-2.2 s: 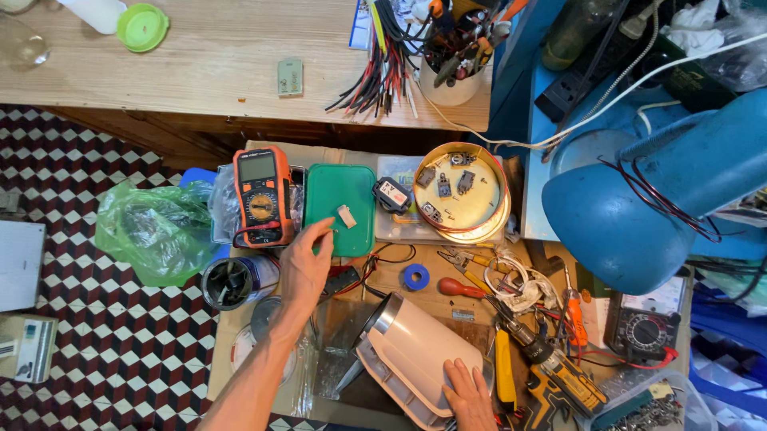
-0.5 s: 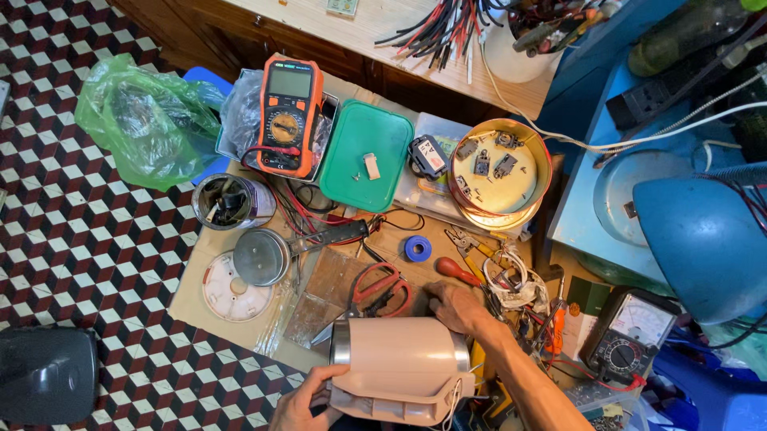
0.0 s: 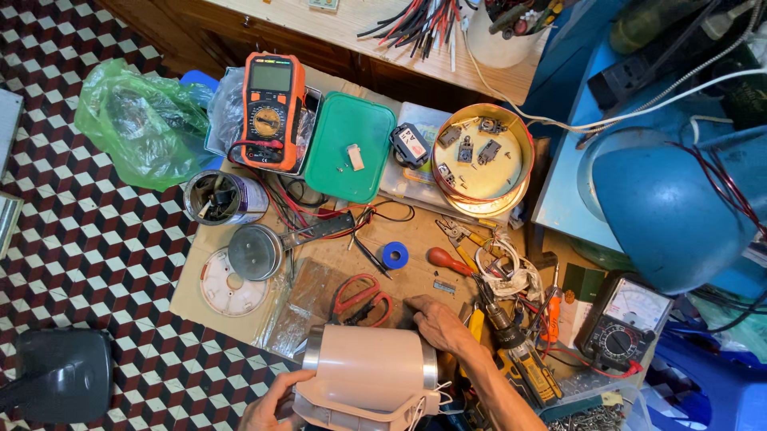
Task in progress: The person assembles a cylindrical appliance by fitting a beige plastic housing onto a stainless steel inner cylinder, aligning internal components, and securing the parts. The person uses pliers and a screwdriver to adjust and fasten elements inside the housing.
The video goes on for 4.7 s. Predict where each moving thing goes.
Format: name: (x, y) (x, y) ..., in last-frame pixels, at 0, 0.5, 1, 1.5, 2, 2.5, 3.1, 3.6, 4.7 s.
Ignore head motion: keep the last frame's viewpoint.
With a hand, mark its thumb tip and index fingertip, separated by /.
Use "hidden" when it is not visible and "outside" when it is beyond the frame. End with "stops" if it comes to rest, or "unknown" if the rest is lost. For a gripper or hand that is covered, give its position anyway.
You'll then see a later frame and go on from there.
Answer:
beige and steel kettle body: (369, 365) (393, 360) stops
beige plastic handle housing: (357, 413) (381, 406) stops
red-handled screwdriver: (447, 261) (447, 257) (443, 277) (439, 295) stops
coiled white cable: (503, 266) (503, 266) (503, 266) (516, 271) (528, 276) (537, 286) (543, 281) stops
left hand: (317, 406)/(320, 358) (337, 396)/(337, 349) (335, 396)/(335, 352) (342, 392)/(340, 345) (345, 394)/(343, 344) stops
right hand: (411, 308)/(399, 293) (458, 271)/(456, 256) (419, 302)/(414, 291) (484, 237)/(491, 226) (541, 268)/(544, 257) (567, 287)/(573, 276) (485, 252)/(486, 245) (482, 253)/(487, 249) (480, 255)/(477, 254)

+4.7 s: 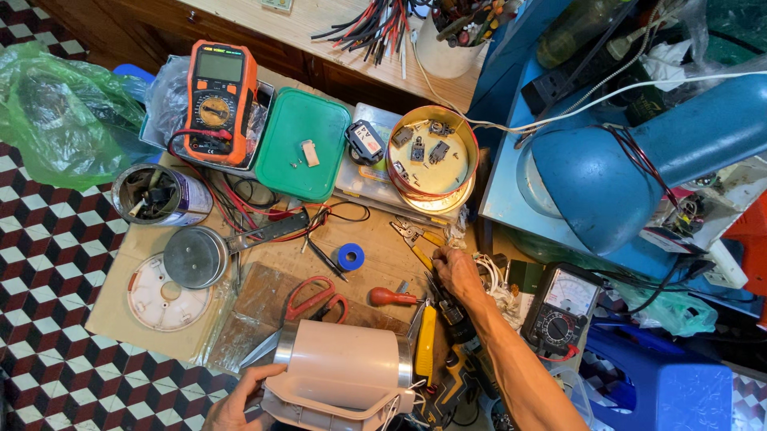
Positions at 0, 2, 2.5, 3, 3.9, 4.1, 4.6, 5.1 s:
beige and steel kettle body: (344, 363) hidden hidden (358, 349) (340, 355) (338, 354) (339, 365) (349, 376)
yellow-handled wire stripper pliers: (415, 239) (415, 239) (415, 239) (415, 239) (392, 266) (400, 274) stops
right hand: (429, 255)/(426, 254) (703, 180)/(700, 185) (705, 186)/(706, 178) (722, 174)/(703, 176) (394, 254)/(388, 240) (414, 235)/(412, 220) (459, 317)/(457, 306) (453, 362)/(450, 350)

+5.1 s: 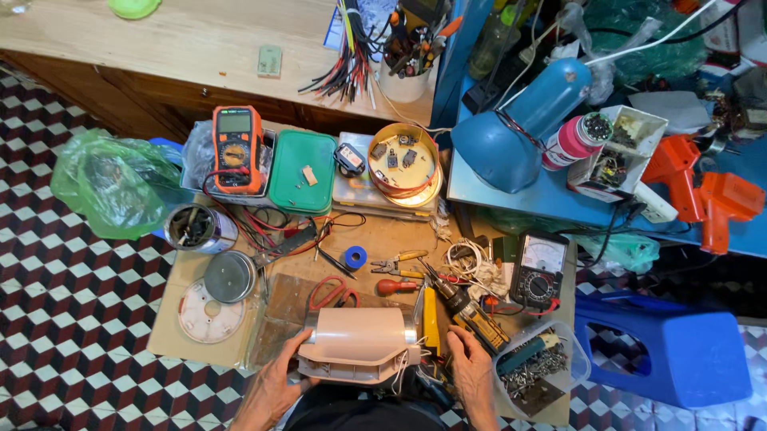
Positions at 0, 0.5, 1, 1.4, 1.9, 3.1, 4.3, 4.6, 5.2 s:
left hand: (322, 376)/(312, 318) (298, 309)/(295, 282) (363, 185)/(373, 140) (350, 170)/(356, 125) (289, 199)/(284, 183) (314, 204)/(309, 204) (396, 307)/(403, 304) stops
right hand: (450, 327)/(449, 321) (438, 303)/(437, 295) (423, 308)/(431, 297) (445, 308)/(450, 300) (434, 315)/(439, 306) (444, 352)/(446, 343) (412, 316)/(410, 306) stops

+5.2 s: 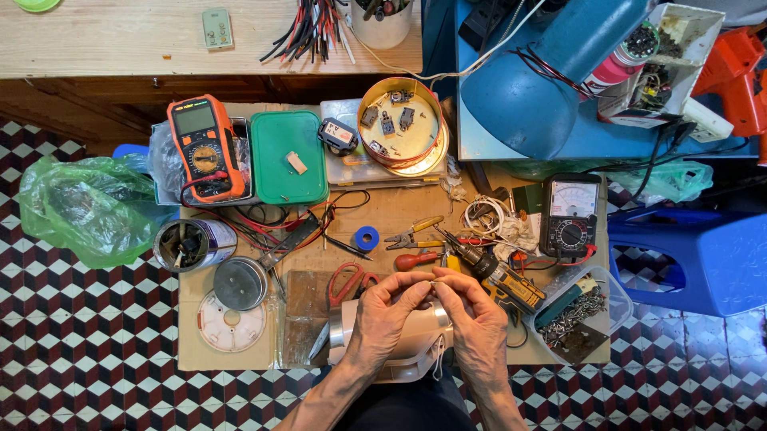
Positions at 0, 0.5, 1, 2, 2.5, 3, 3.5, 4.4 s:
blue solder spool: (366, 238) (366, 238) (366, 238) (364, 243) (296, 289) (305, 301) (293, 305) (267, 314)
small round metal pan with handle: (241, 284) (241, 284) (241, 284) (241, 284) (241, 284) (241, 284) (235, 291) (222, 306)
left hand: (423, 288)/(431, 279) (434, 299)/(439, 280) (431, 292)/(434, 286) (367, 251)/(364, 224) (311, 292)/(286, 272) (316, 282)/(303, 261) (345, 241)/(344, 211) (330, 263)/(329, 243)
right hand: (443, 289)/(436, 279) (453, 286)/(439, 275) (450, 289)/(435, 281) (492, 374)/(487, 374) (492, 334)/(487, 337) (468, 319)/(463, 320) (446, 371)/(447, 374) (472, 353)/(464, 352)

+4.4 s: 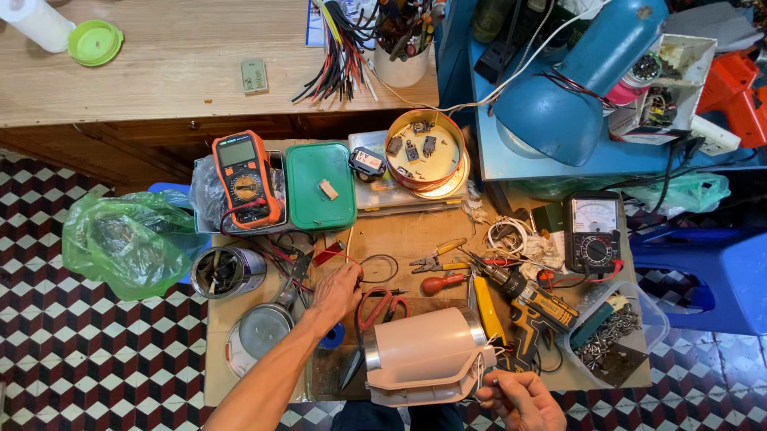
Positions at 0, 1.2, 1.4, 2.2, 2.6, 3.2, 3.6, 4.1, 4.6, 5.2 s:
beige and steel kettle body: (422, 350) (422, 350) (422, 350) (422, 350) (413, 347) (405, 345) stops
beige plastic handle housing: (428, 390) (428, 390) (428, 390) (415, 414) (406, 389) (430, 309) (424, 291) (420, 288) (411, 299) (409, 327)
left hand: (364, 288)/(362, 268) (362, 244)/(352, 239) (362, 241)/(349, 238) (354, 230)/(347, 231) (323, 286)/(324, 288) (360, 317)/(364, 310) (380, 278)/(382, 274) (385, 273)/(386, 268) (371, 282)/(375, 282) (363, 322)/(367, 317)
right hand: (511, 376)/(502, 375) (449, 257)/(443, 259) (513, 322)/(500, 320) outside/(461, 392) (435, 403)/(419, 361) (458, 336)/(459, 300) (447, 327)/(457, 299) (431, 323)/(445, 296) (425, 328)/(434, 304) (435, 353)/(431, 323)

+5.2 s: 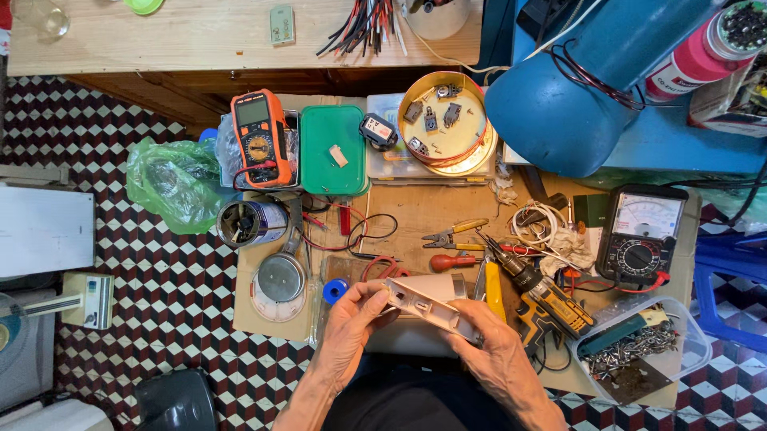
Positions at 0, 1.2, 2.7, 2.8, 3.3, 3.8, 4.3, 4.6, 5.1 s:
beige and steel kettle body: (413, 323) (413, 323) (413, 323) (413, 323) (413, 323) (413, 323) (391, 316) (389, 315) (384, 316)
beige plastic handle housing: (425, 308) (429, 314) (429, 318) (429, 318) (431, 317) (433, 313) (414, 317) (412, 309) (383, 310)
left hand: (380, 295)/(386, 289) (398, 279)/(406, 279) (395, 284)/(404, 282) (395, 285)/(404, 282) (397, 284)/(405, 283) (399, 290)/(405, 289) (319, 288)/(326, 286) (342, 314)/(346, 311) (349, 315)/(354, 311)
right hand: (450, 338)/(452, 306) (428, 348)/(448, 318) (430, 353)/(446, 322) (430, 353)/(446, 321) (432, 351)/(448, 320) (434, 345)/(446, 316) (429, 343)/(432, 313) (434, 333)/(434, 297) (408, 324)/(395, 290)

